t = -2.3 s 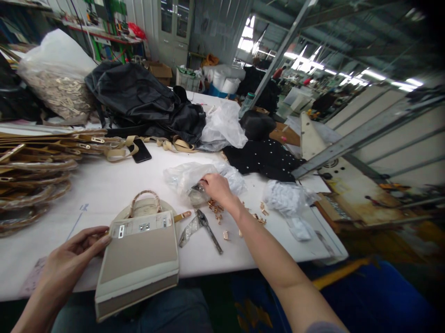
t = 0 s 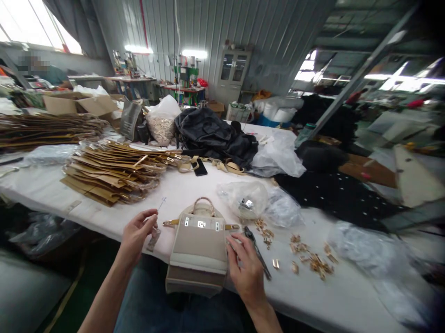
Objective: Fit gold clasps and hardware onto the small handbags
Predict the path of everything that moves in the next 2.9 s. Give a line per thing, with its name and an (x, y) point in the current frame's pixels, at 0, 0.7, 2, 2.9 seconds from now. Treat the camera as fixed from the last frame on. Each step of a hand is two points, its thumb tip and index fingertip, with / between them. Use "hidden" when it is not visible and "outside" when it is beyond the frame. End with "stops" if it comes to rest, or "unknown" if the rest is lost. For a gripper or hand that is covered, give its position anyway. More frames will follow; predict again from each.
black smartphone: (200, 167) (200, 167) (169, 192) (152, 206)
long cream tape strip: (186, 166) (186, 166) (186, 166) (197, 169)
left hand: (157, 216)/(156, 212) (136, 215)/(135, 219) (123, 207)/(124, 215) (132, 205)/(131, 211)
right hand: (231, 247)/(225, 236) (220, 214)/(214, 210) (154, 196)/(170, 187) (206, 170)/(211, 168)

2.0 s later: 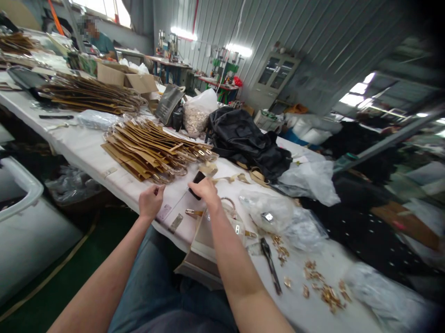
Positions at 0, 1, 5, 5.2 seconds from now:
black smartphone: (197, 183) (186, 194) stops
long cream tape strip: (211, 170) (222, 168) (170, 212) (168, 178)
right hand: (190, 184)/(203, 180) (242, 173)/(247, 173) (309, 217)/(304, 211) (203, 286)/(216, 230)

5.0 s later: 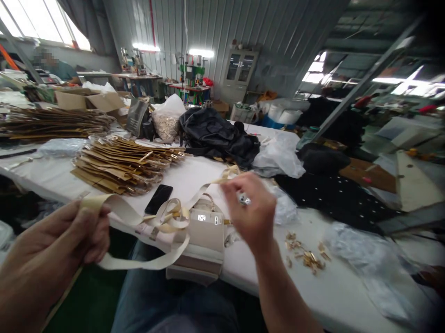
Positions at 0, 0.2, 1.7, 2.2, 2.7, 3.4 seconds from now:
long cream tape strip: (143, 220) (136, 189) hidden (119, 203) (108, 226) (129, 224)
right hand: (221, 190)/(224, 186) (132, 276)/(151, 224) unknown

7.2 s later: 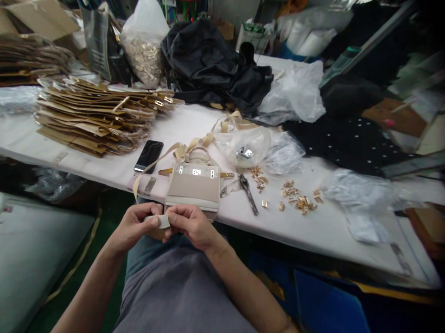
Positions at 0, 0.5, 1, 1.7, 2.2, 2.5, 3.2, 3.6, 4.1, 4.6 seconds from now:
long cream tape strip: (139, 180) (123, 185) (119, 186) (115, 187) (116, 184) (115, 184) (126, 185) (127, 179) stops
left hand: (160, 219)/(158, 223) (156, 214)/(155, 208) (159, 208)/(156, 214) (163, 210)/(172, 206) (169, 210)/(163, 194) (175, 213)/(178, 184) (182, 179)/(175, 189) (186, 166)/(181, 170) stops
right hand: (170, 215)/(164, 222) (151, 211)/(152, 221) (156, 208)/(157, 222) (180, 202)/(174, 202) (190, 207)/(179, 204) (190, 207)/(178, 204) (198, 178)/(200, 181) (199, 170)/(205, 156) (198, 171)/(199, 164) (188, 169)/(187, 172)

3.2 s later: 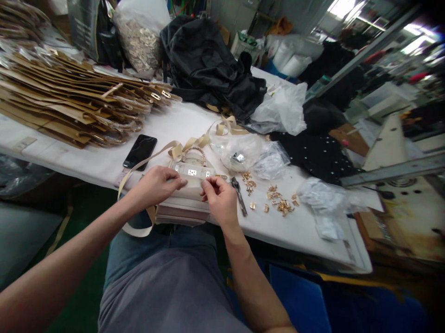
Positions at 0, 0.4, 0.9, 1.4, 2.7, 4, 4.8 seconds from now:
long cream tape strip: (124, 183) (120, 175) (118, 176) (116, 175) (109, 182) (122, 186) (114, 187)
left hand: (186, 179)/(177, 189) (186, 165)/(180, 169) (185, 166)/(179, 168) (183, 166)/(177, 169) (172, 188)/(169, 201) (174, 181)/(176, 189) (179, 186)/(180, 198)
right hand: (203, 179)/(202, 182) (199, 171)/(206, 156) (198, 171)/(199, 165) (188, 169)/(186, 172) (183, 181)/(186, 171) (176, 165)/(178, 163) (171, 171)/(171, 176)

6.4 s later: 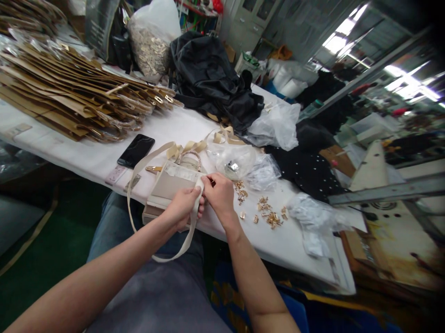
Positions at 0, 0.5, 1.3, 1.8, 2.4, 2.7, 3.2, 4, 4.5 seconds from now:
beige and tan handbag: (172, 188) (172, 188) (172, 188) (172, 188) (179, 189) (180, 190) (198, 190) (177, 198) (168, 203)
long cream tape strip: (132, 183) (133, 184) (130, 186) (129, 186) (108, 181) (85, 162) (122, 158) (117, 159) (122, 155)
left hand: (205, 186)/(204, 201) (203, 188)/(206, 200) (201, 197)/(204, 204) (208, 195)/(207, 204) (137, 196)/(136, 200) (139, 185)/(131, 188) (144, 164)/(143, 157) (109, 161)/(104, 160) (148, 180)/(141, 171)
right hand: (205, 178)/(203, 182) (205, 177)/(208, 170) (200, 183)/(198, 179) (199, 184)/(198, 178) (204, 170)/(204, 171) (199, 183)/(207, 192) (231, 181)/(220, 177) (143, 167)/(149, 163) (188, 189)/(202, 182)

